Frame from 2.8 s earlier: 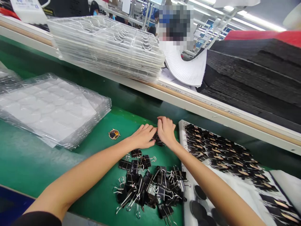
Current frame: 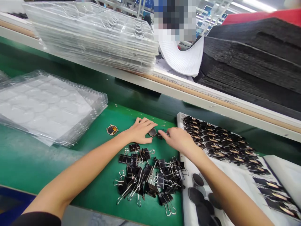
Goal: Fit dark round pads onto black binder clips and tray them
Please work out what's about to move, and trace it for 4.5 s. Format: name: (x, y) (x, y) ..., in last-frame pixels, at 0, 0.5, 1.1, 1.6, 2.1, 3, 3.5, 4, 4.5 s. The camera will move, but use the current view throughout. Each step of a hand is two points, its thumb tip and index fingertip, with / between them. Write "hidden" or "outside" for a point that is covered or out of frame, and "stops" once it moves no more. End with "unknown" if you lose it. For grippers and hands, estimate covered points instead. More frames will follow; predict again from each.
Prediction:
gold-rimmed round case: (152, 132) (152, 132) (155, 132) (156, 132) (154, 130) (157, 130) (211, 146) outside (294, 213)
black binder clip: hidden hidden hidden hidden (150, 130) (153, 129) (219, 149) outside outside
black binder clip: (161, 135) (160, 136) (160, 135) (161, 135) (160, 134) (162, 132) (203, 145) outside (279, 209)
left hand: (151, 138)/(157, 126) (151, 136)/(155, 127) (156, 136)/(158, 128) (156, 136)/(159, 129) (157, 134)/(158, 127) (157, 129)/(150, 130) (154, 121)/(153, 122) (155, 125)/(151, 125) (156, 126)/(150, 125)
right hand: (159, 131)/(166, 135) (161, 116)/(162, 116) (171, 117)/(165, 118) (170, 117)/(165, 118) (176, 112)/(164, 115) (161, 133)/(159, 135) (218, 153)/(210, 145) outside outside/(295, 211)

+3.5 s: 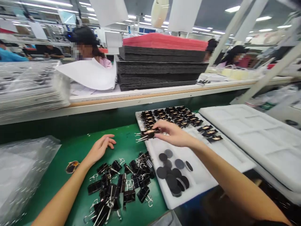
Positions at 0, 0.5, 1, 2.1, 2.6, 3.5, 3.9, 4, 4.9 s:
gold-rimmed round case: (150, 132) (230, 146) (224, 141) hidden hidden hidden hidden hidden hidden
black binder clip: (155, 131) (236, 144) (229, 139) hidden hidden hidden hidden hidden hidden
black binder clip: (146, 135) (224, 148) (218, 143) hidden hidden hidden hidden hidden hidden
gold-rimmed round case: (72, 167) (72, 167) (72, 167) (72, 167) (74, 172) (110, 145) (109, 146) (108, 146) (107, 146)
dark round pad: hidden hidden hidden hidden (141, 148) hidden hidden hidden (115, 141)
left hand: (109, 137)/(114, 137) (115, 138)/(115, 139) (116, 139)/(115, 140) (55, 193)/(58, 182) (62, 190)/(68, 172) (112, 148)/(109, 138) (112, 149)/(108, 138) (112, 149)/(108, 138) (110, 150)/(103, 136)
right hand: (155, 135)/(151, 131) (234, 147)/(228, 144) (229, 142)/(224, 139) (142, 159)/(139, 159) (142, 151)/(137, 144) unknown

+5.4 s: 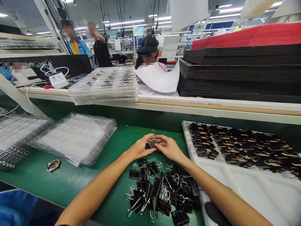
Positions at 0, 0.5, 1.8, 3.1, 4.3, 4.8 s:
gold-rimmed round case: (153, 143) (149, 135) (156, 154) (154, 141) (167, 133) (164, 140)
dark round pad: (153, 143) (149, 134) (155, 152) (154, 140) (167, 132) (164, 139)
black binder clip: hidden hidden (159, 149) (159, 142) (170, 138) (168, 144)
black binder clip: hidden hidden hidden hidden (155, 156) (157, 138)
left hand: (155, 150)/(153, 134) (151, 136)/(148, 136) (158, 158)/(159, 156) (157, 142)/(152, 140) (161, 151)/(156, 153) (155, 138)/(152, 132)
right hand: (155, 145)/(153, 138) (170, 163)/(164, 155) (159, 150)/(159, 146) (162, 143)/(163, 140) (169, 135)/(171, 135) (160, 142)/(163, 141)

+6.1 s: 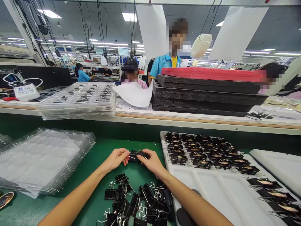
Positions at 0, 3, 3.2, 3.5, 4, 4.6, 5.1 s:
gold-rimmed round case: (142, 155) (145, 164) (145, 164) (141, 162) (144, 147) (147, 150) (146, 151)
dark round pad: (142, 154) (145, 164) (145, 164) (141, 162) (144, 147) (147, 148) (146, 150)
black binder clip: (147, 156) (149, 167) (149, 167) (146, 166) (146, 152) (150, 153) hidden
black binder clip: (133, 156) (130, 169) (130, 169) (130, 168) (133, 152) (140, 153) (139, 155)

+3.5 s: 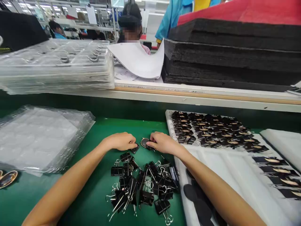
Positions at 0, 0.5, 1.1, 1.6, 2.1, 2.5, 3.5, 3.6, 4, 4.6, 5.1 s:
gold-rimmed round case: (145, 143) (148, 129) (153, 131) (152, 133) (152, 133) (152, 132) (149, 135) (149, 136) stops
dark round pad: (145, 143) (148, 128) (153, 130) (152, 132) (152, 132) (152, 131) (149, 134) (149, 135) stops
black binder clip: (150, 146) (152, 133) (156, 134) hidden hidden hidden (153, 137) stops
black binder clip: (134, 148) (137, 133) (145, 134) (143, 136) (143, 137) (144, 134) (141, 134) stops
left hand: (138, 147)/(130, 151) (139, 130)/(136, 127) (144, 137)/(142, 131) (142, 136)/(140, 133) (142, 136)/(141, 133) (142, 135)/(141, 133) (138, 131)/(137, 132) (139, 132)/(137, 133) stops
right hand: (147, 144)/(152, 145) (150, 129)/(151, 129) (145, 136)/(149, 131) (144, 137)/(147, 133) (144, 137)/(148, 134) (144, 135)/(148, 133) (145, 137)/(145, 137) (145, 138)/(145, 139) (143, 140)/(144, 140) stops

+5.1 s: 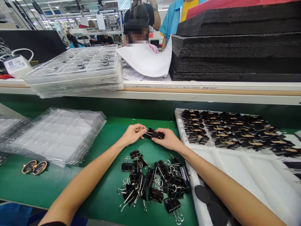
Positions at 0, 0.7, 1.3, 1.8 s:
gold-rimmed round case: (157, 135) (155, 134) (152, 134) (190, 129)
dark round pad: (158, 134) (155, 132) (152, 132) (190, 127)
black binder clip: (161, 136) (159, 135) (158, 134) (201, 130)
black binder clip: (150, 133) (149, 134) (148, 133) (182, 130)
left hand: (149, 130)/(147, 130) (148, 129)/(148, 128) (147, 129)/(147, 127) (143, 121)/(143, 119)
right hand: (153, 139)/(154, 138) (157, 136)/(152, 127) (153, 134)/(152, 131) (192, 133)/(190, 130)

